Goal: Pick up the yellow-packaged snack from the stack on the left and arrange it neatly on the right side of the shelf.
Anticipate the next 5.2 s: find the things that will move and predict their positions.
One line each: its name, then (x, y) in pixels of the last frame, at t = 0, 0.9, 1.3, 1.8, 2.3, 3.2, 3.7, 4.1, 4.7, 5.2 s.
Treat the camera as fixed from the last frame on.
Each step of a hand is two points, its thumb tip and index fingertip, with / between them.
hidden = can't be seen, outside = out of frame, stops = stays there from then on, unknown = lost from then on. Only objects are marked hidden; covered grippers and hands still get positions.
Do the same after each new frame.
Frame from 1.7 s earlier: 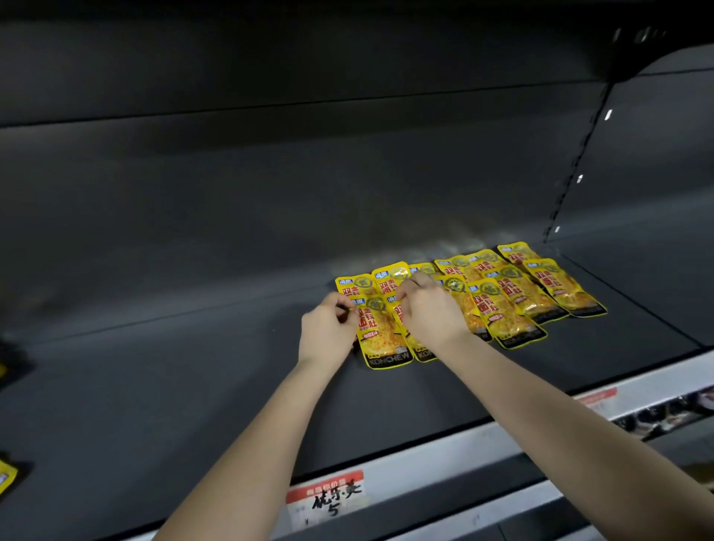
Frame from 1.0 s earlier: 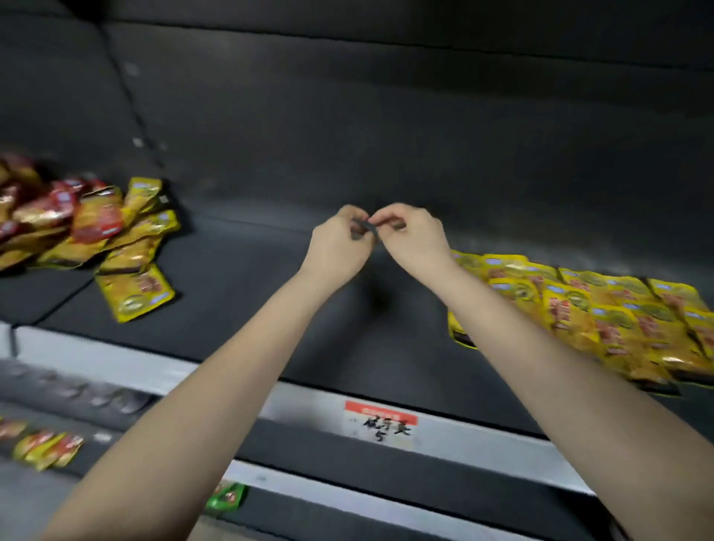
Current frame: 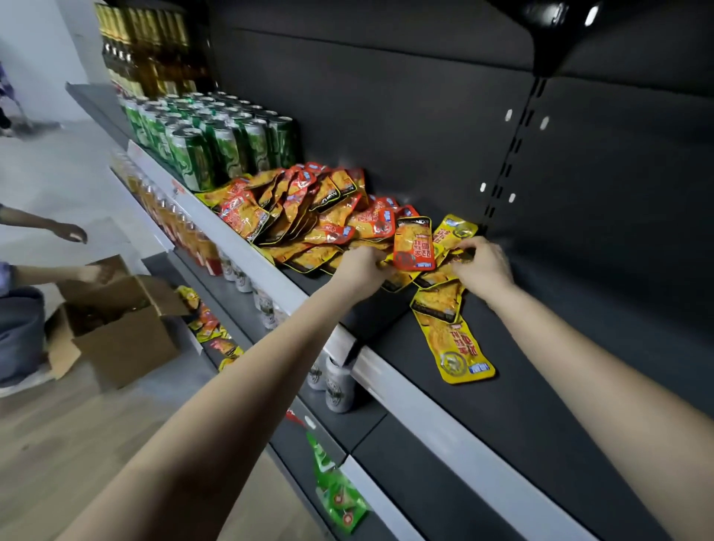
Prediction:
yellow snack packet: hidden (448, 283) (596, 303) outside outside outside stops
yellow snack packet: hidden (477, 282) (619, 340) outside outside outside stops
yellow snack packet: (440, 299) (440, 299) (440, 299) (440, 299) (440, 299) (440, 299) (440, 299) (439, 313) (515, 305) outside
yellow snack packet: hidden hidden hidden (483, 294) (483, 294) (483, 294) (455, 281) (458, 291) (561, 295) outside
left hand: (390, 268)/(385, 267) (463, 281)/(441, 262) (580, 280)/(566, 290) outside outside (650, 375)/(628, 381) (431, 303)/(420, 310) (443, 286)/(431, 287) (524, 284)/(508, 284) outside
right hand: (451, 263)/(457, 244) (461, 285)/(471, 242) (626, 323)/(649, 275) outside outside (688, 391)/(666, 349) (466, 293)/(467, 278) (448, 297)/(462, 270) (564, 297)/(565, 276) outside

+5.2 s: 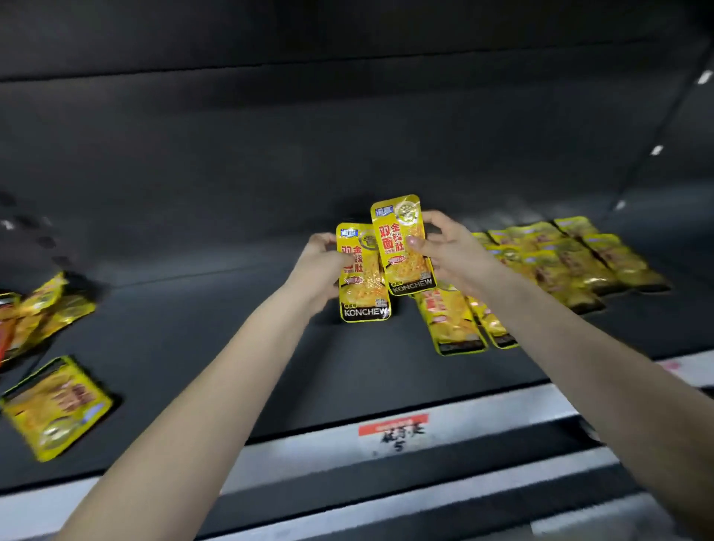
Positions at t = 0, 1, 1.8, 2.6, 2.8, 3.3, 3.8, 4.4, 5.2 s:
yellow snack packet: (363, 273) (536, 292) (540, 309) stops
yellow snack packet: (403, 245) (561, 288) (574, 291) hidden hidden hidden hidden hidden hidden
left hand: (351, 262)/(346, 242) (521, 280)/(507, 224) (514, 328)/(492, 256) (270, 292)/(253, 250) (133, 341)/(96, 296) outside outside outside outside
right hand: (403, 242)/(400, 226) (589, 284)/(570, 260) (539, 318)/(518, 281) (261, 288)/(240, 255) (128, 344)/(96, 305) outside outside (35, 352)/(30, 332) (22, 301)/(6, 288)

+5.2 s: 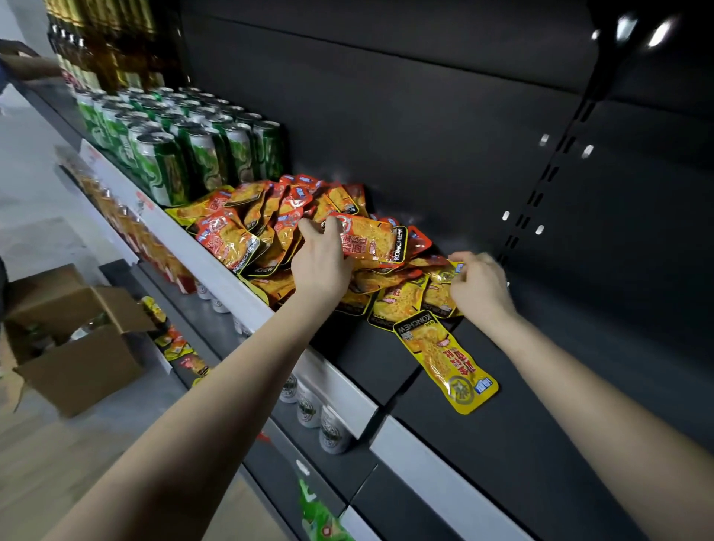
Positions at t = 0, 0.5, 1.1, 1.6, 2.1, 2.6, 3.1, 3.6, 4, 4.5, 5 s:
yellow snack packet: hidden (439, 274) (472, 296) (679, 347) outside hidden hidden hidden hidden hidden hidden
yellow snack packet: (442, 292) (453, 303) (496, 333) outside hidden hidden hidden hidden hidden hidden hidden
red snack packet: (367, 240) (361, 254) stops
left hand: (343, 255)/(329, 228) (448, 292)/(437, 276) (497, 290)/(474, 271) (663, 336)/(620, 295) outside unknown
right hand: (463, 275)/(452, 255) (465, 288)/(470, 272) (508, 309)/(515, 261) outside outside unknown

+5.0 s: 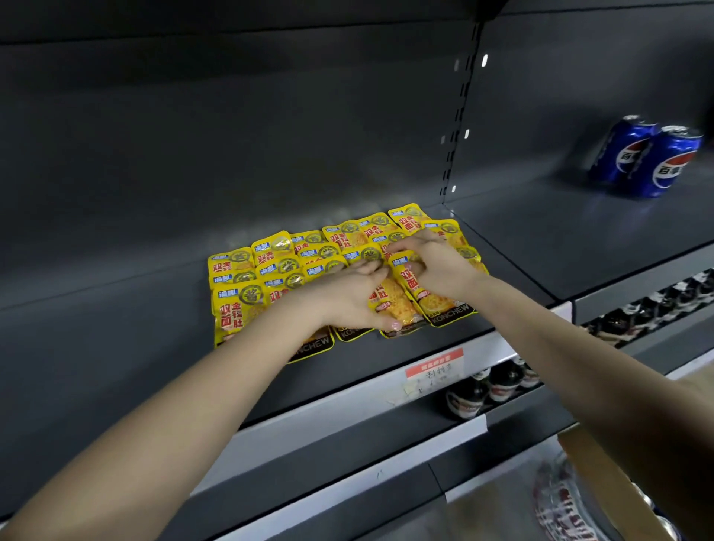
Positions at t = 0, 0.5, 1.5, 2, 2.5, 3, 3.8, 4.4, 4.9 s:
yellow snack packet: (392, 303) (392, 300) hidden hidden hidden hidden hidden (383, 290) (383, 290)
yellow snack packet: hidden hidden hidden outside outside outside outside (245, 336) (243, 351)
yellow snack packet: hidden hidden hidden outside outside outside outside (289, 339) (288, 347)
left hand: (397, 321)/(388, 262) (392, 296)/(371, 246) outside outside outside outside outside (249, 324)/(250, 277) (237, 334)/(228, 281)
right hand: (417, 264)/(388, 248) (399, 251)/(371, 237) outside outside outside outside (55, 285)/(42, 254) (316, 321)/(290, 269) (312, 330)/(283, 302)

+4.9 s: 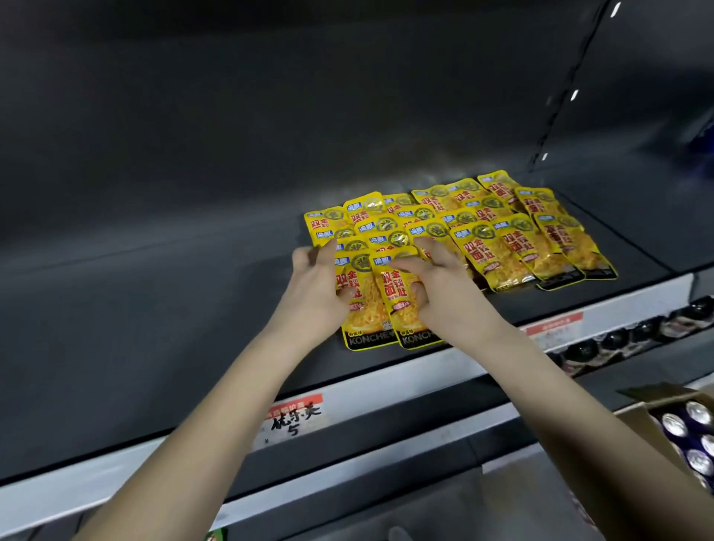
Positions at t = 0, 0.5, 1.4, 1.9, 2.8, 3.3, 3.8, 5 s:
left hand: (351, 285)/(339, 234) (441, 251)/(426, 204) (527, 219)/(512, 190) (529, 206)/(504, 194) (531, 275)/(513, 232) (531, 276)/(522, 254) (535, 279)/(532, 243) outside
right hand: (421, 287)/(390, 258) (475, 238)/(452, 227) (526, 214)/(514, 196) (528, 208)/(513, 185) (528, 266)/(521, 239) (539, 267)/(543, 272) (559, 275)/(557, 294) outside

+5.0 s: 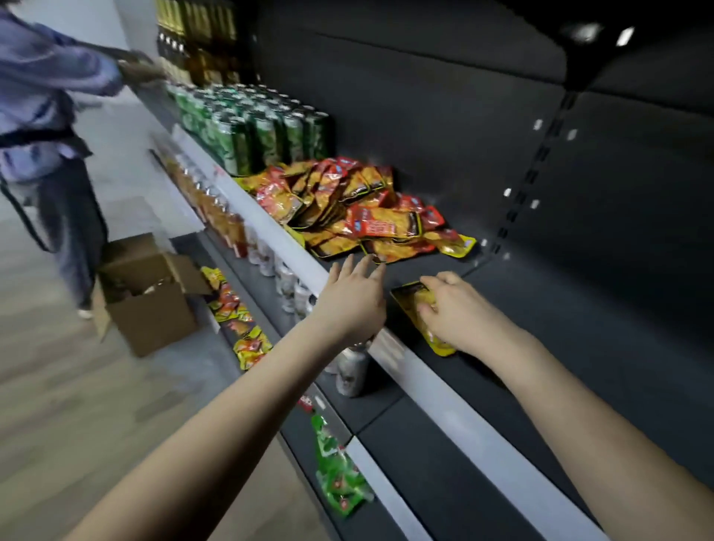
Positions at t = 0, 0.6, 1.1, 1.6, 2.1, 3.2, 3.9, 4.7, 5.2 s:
yellow snack packet: (427, 317) (427, 317) (434, 319) (565, 372) outside outside hidden hidden hidden
yellow snack packet: hidden (332, 238) (393, 266) (530, 345) outside outside outside outside outside
left hand: (379, 288)/(382, 255) (330, 250)/(328, 250) (389, 279)/(377, 285) (532, 363)/(516, 370) outside outside outside outside outside
right hand: (417, 303)/(421, 276) (374, 290)/(380, 263) (412, 291)/(405, 279) (578, 320)/(561, 315) outside outside outside outside outside

